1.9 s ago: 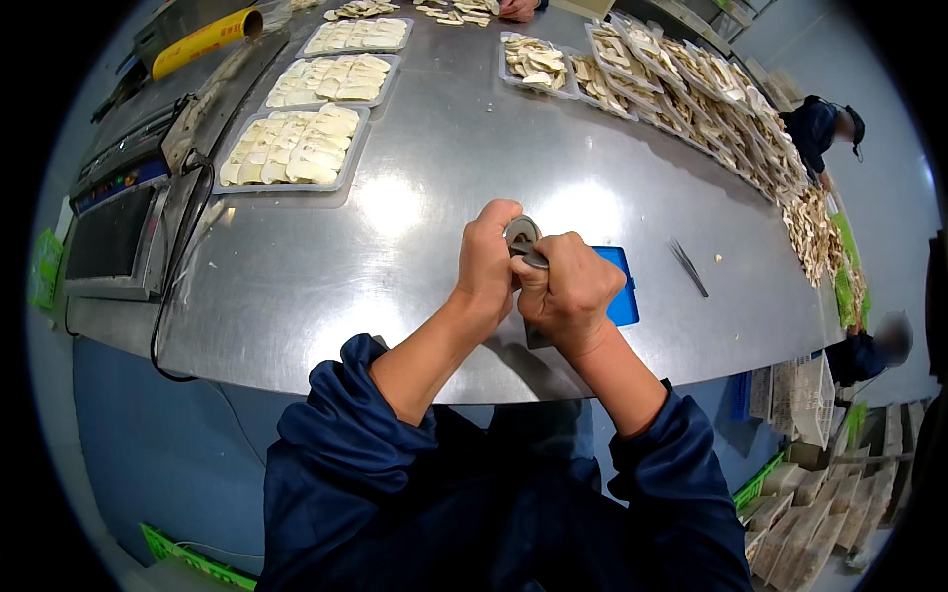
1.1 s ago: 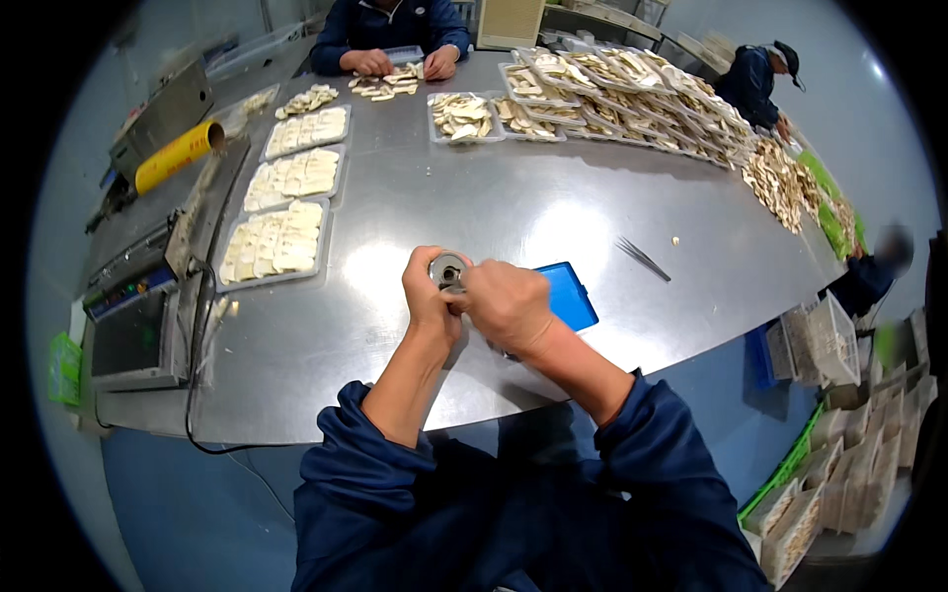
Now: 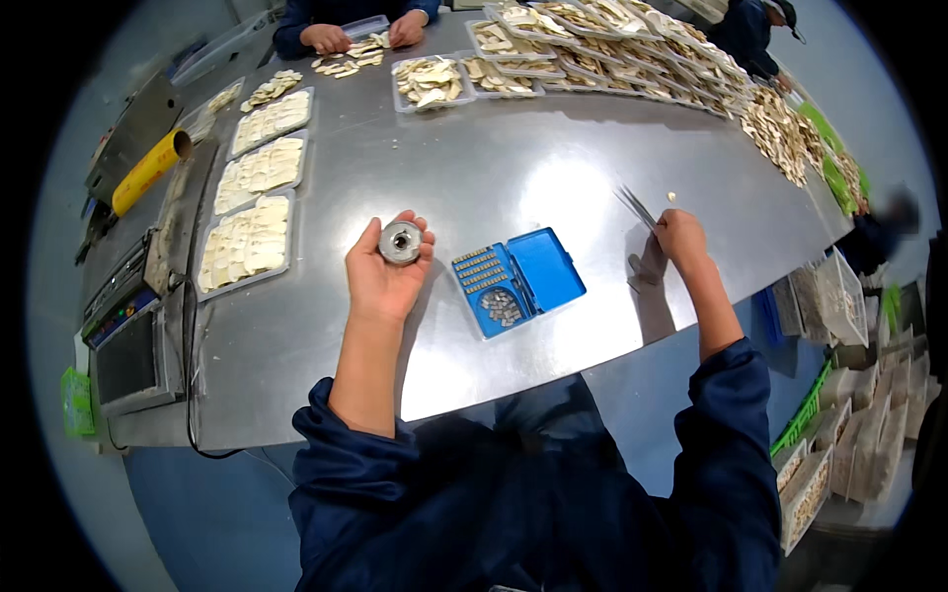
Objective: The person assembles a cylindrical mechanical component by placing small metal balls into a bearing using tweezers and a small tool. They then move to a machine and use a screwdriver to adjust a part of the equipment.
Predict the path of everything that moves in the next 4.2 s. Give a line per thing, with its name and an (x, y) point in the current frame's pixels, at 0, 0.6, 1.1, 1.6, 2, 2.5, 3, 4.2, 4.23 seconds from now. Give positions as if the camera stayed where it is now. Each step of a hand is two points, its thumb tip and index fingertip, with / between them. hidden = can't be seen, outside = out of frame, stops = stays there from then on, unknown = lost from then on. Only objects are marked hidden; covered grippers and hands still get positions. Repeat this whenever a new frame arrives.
cylindrical metal wheel: (400, 241) (399, 244) (399, 241) (402, 239) (404, 242) (373, 260) (380, 421) (394, 496) (391, 506)
small flat metal wing key: (638, 268) (638, 268) (638, 268) (638, 268) (638, 268) (620, 267) (599, 266) (359, 491) (355, 504)
blue plastic parts case: (517, 281) (517, 281) (508, 284) (444, 299) (451, 305) (499, 300) stops
metal tweezers: (638, 209) (638, 209) (638, 209) (638, 209) (638, 209) (638, 209) (638, 209) (631, 156) (603, 159)
left hand: (377, 222)/(409, 215) (378, 226)/(407, 220) (377, 224)/(404, 219) (381, 222)/(408, 218) (382, 224)/(409, 221) (351, 237)/(380, 231) (352, 394)/(383, 392) (359, 479)/(378, 470) (353, 488)/(371, 480)
right hand: (661, 229)/(661, 226) (640, 255)/(657, 246) (584, 260)/(595, 268) (491, 296)/(502, 268) (503, 290)/(499, 268) (603, 256)/(619, 233) (572, 266)/(577, 274) (639, 158)/(645, 161) (613, 160)/(621, 167)

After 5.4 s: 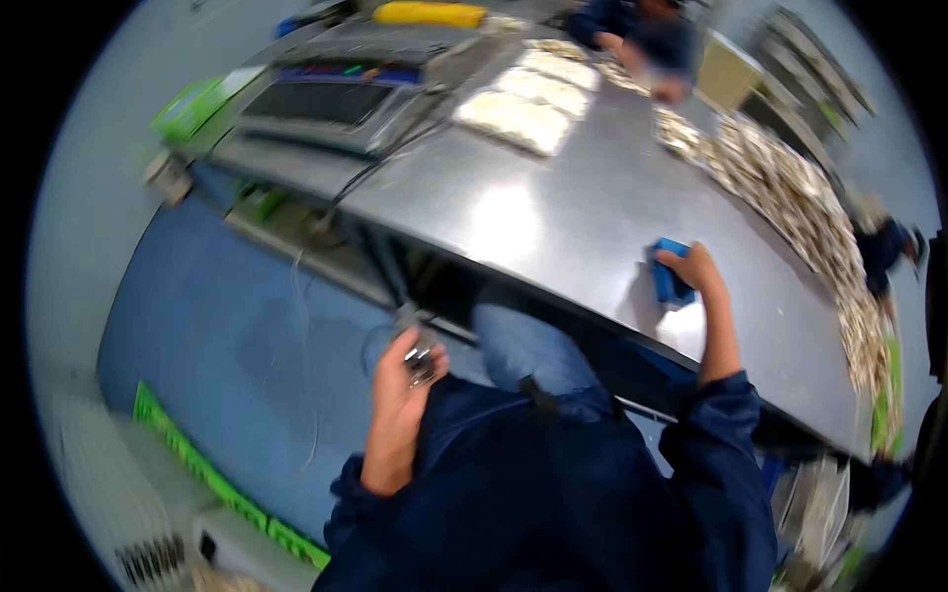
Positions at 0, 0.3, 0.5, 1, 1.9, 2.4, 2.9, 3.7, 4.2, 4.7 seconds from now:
cylindrical metal wheel: (419, 364) (434, 375) (418, 382) (321, 368) (145, 288) (157, 277) (145, 213) (153, 108) (215, 52) (293, 16)
small flat metal wing key: (410, 324) (406, 360) (374, 364) (288, 330) hidden hidden hidden hidden hidden hidden
blue plastic parts case: (671, 272) (656, 282) (591, 296) (280, 310) (205, 215) (263, 191) (224, 180) hidden hidden hidden
left hand: (403, 328)/(420, 336) (422, 342)/(443, 344) (402, 348)/(421, 353) (311, 340)/(329, 348) (146, 278)/(151, 282) (160, 275)/(164, 273) (140, 222)/(147, 208) (155, 106)/(160, 106) (218, 50)/(218, 54) (293, 17)/(291, 19)
right hand: (656, 253)/(683, 262) (650, 261)/(671, 259) (588, 271)/(606, 257) (313, 319)/(320, 322) (225, 214)/(232, 218) (275, 185)/(290, 183) (201, 227)/(206, 228) (150, 110)/(155, 100) (210, 53)/(219, 47) (287, 15)/(294, 13)

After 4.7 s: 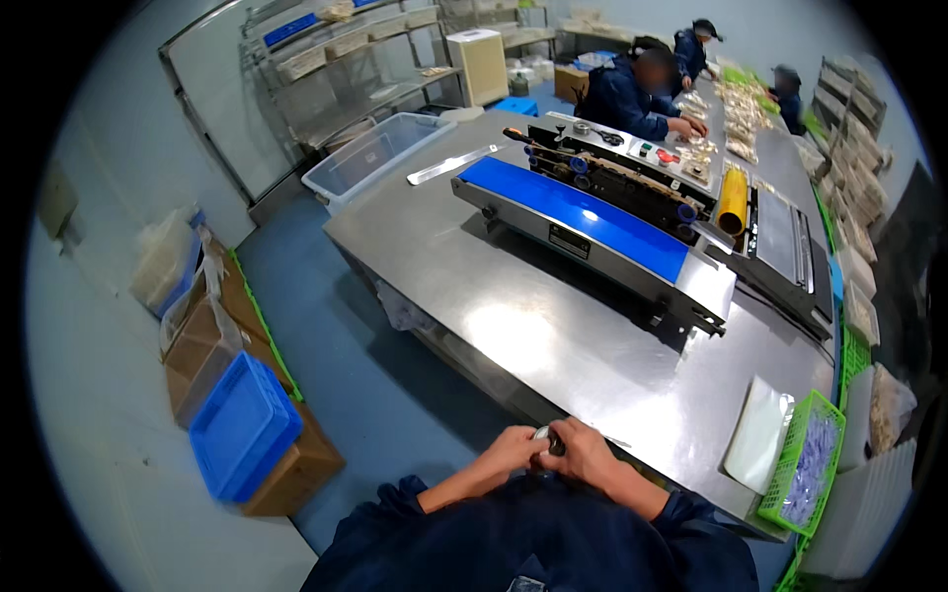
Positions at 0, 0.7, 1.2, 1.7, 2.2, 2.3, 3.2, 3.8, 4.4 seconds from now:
cylindrical metal wheel: (550, 440) (519, 263) (557, 170) (567, 169) (570, 166) (573, 164) (575, 165) (575, 164) (571, 157)
black and orange screwdriver: (521, 138) (521, 138) (539, 148) (538, 153) (538, 151) (538, 151) (540, 148) (539, 149) (499, 139)
left hand: (547, 440)/(548, 448) (513, 145)/(522, 127) (531, 152)/(534, 150) (530, 158)/(531, 157) (530, 157)/(531, 155) (530, 157)/(531, 155) (530, 153)/(529, 153) (530, 155)/(530, 154) (491, 159)/(488, 159)
right hand: (542, 457)/(552, 433) (514, 275)/(537, 278) (554, 179)/(573, 181) (568, 173)/(580, 179) (567, 171)/(578, 177) (568, 172)/(578, 178) (570, 172)/(577, 180) (570, 169)/(573, 183) (528, 158)/(537, 171)

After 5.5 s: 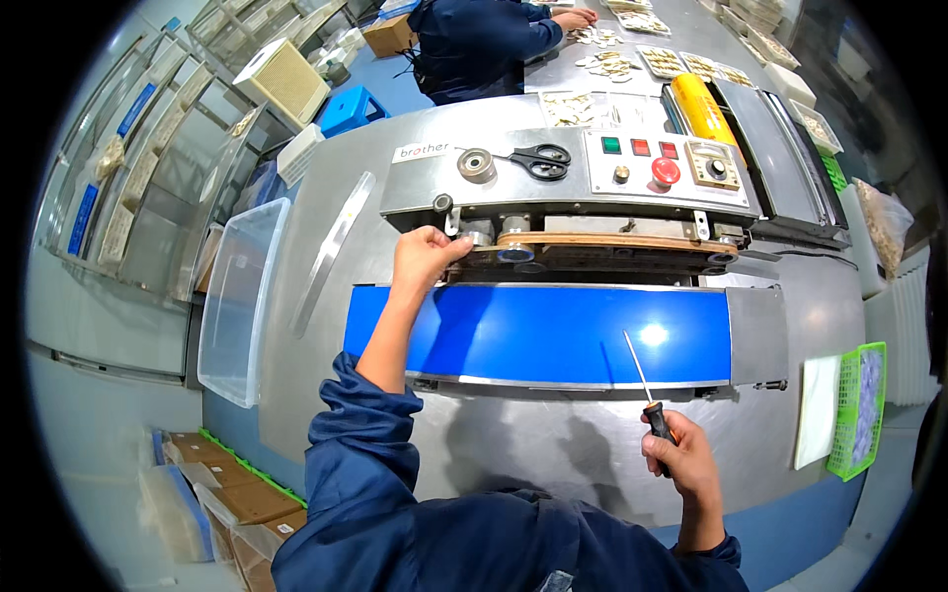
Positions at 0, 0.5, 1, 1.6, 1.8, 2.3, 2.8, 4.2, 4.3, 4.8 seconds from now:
black and orange screwdriver: (652, 406) (661, 406) (692, 408) (653, 425) (592, 442) (493, 494) (462, 456) (493, 322) stops
small screw with washer: hidden hidden hidden (537, 243) (507, 341) (432, 396) (418, 363) (503, 246) stops
left hand: (468, 243)/(447, 254) (484, 199)/(476, 211) (547, 166)/(549, 161) (531, 227)/(540, 233) (503, 331)/(515, 332) (425, 383)/(438, 385) (405, 354)/(416, 351) (491, 243)/(502, 241) (493, 244)/(503, 240) (493, 248)/(506, 248)
right hand: (644, 440)/(644, 421) (657, 443)/(651, 422) (687, 438)/(679, 422) (646, 455)/(657, 413) (593, 468)/(602, 432) (508, 513)/(492, 491) (454, 479)/(471, 444) (484, 330)/(494, 313) stops

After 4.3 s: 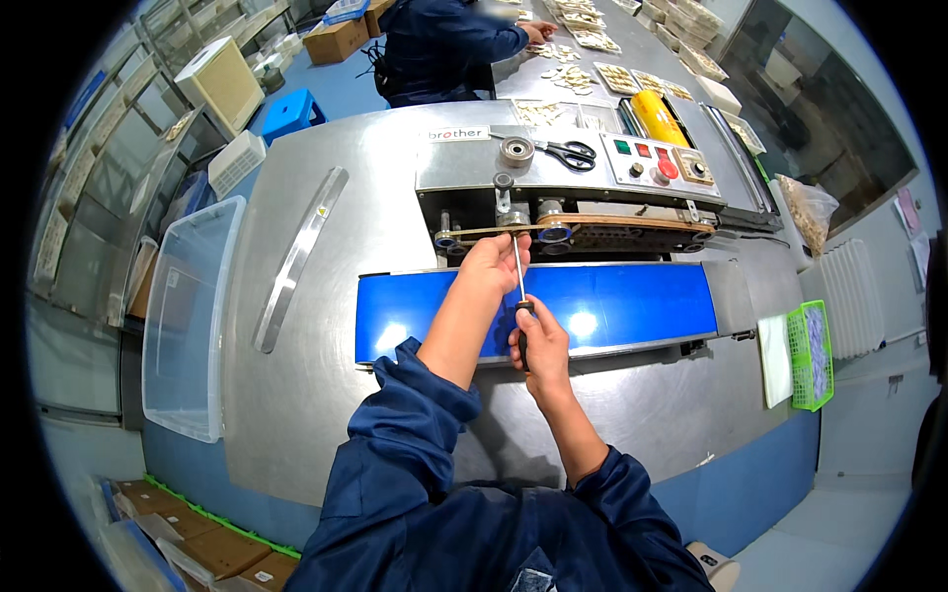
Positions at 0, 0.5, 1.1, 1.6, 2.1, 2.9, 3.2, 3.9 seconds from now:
left hand: (506, 233)/(513, 230) (510, 236)/(519, 237) (512, 234)/(520, 235) (527, 254)/(531, 254) (535, 271)/(535, 267) (540, 297)/(539, 293) (542, 295)/(538, 299) (543, 292)/(546, 296)
right hand: (520, 312)/(520, 297) (522, 313)/(521, 298) (523, 312)/(522, 297) (537, 307)/(527, 310) (533, 307)/(527, 314) (536, 306)/(530, 311) (540, 309)/(537, 313) (555, 301)/(541, 309)

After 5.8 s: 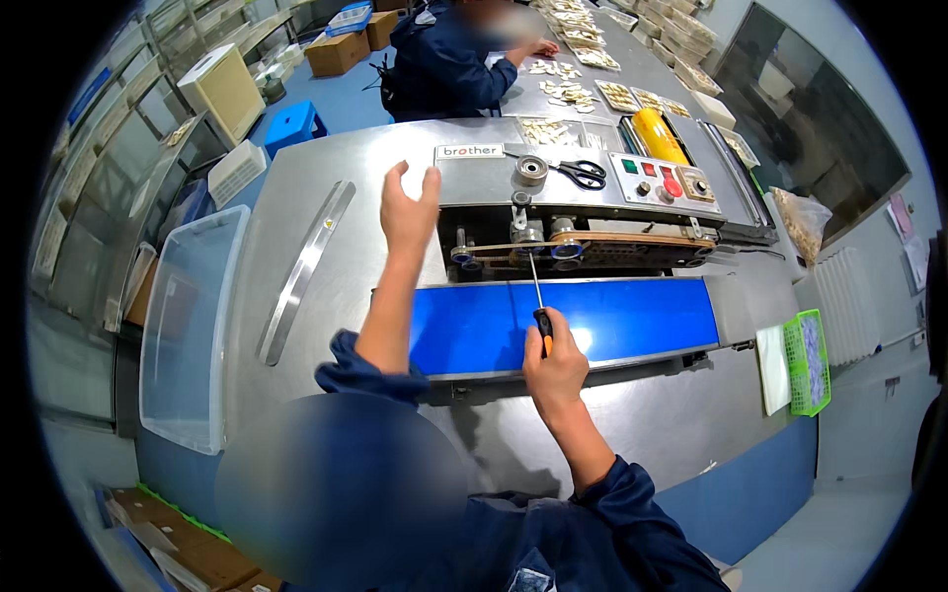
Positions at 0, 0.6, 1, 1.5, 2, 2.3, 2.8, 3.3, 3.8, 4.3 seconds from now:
black and orange screwdriver: (542, 314) (542, 310) (552, 320) (572, 425) (541, 455) (550, 448) (550, 448) (602, 468) (782, 387) (749, 272)
long stainless steel machine cover: (305, 271) (305, 271) (305, 271) (305, 271) (305, 271) (305, 271) (319, 261) (207, 243) (559, 342) (586, 252)
left hand: (428, 163)/(404, 158) (454, 150)/(435, 150) (457, 154)/(449, 156) (501, 252)/(493, 262) (508, 252)/(497, 266) (304, 320)/(302, 330) (269, 333)/(280, 332) (141, 391)/(146, 379) (302, 351)/(313, 348) (440, 226)/(440, 230)
right hand: (534, 330)/(550, 310) (542, 323)/(551, 310) (557, 326)/(550, 318) (589, 429)/(564, 417) (546, 461)/(536, 452) (556, 459)/(547, 451) (553, 456)/(550, 452) (566, 458)/(565, 464) (785, 352)/(771, 351) (733, 263)/(730, 271)

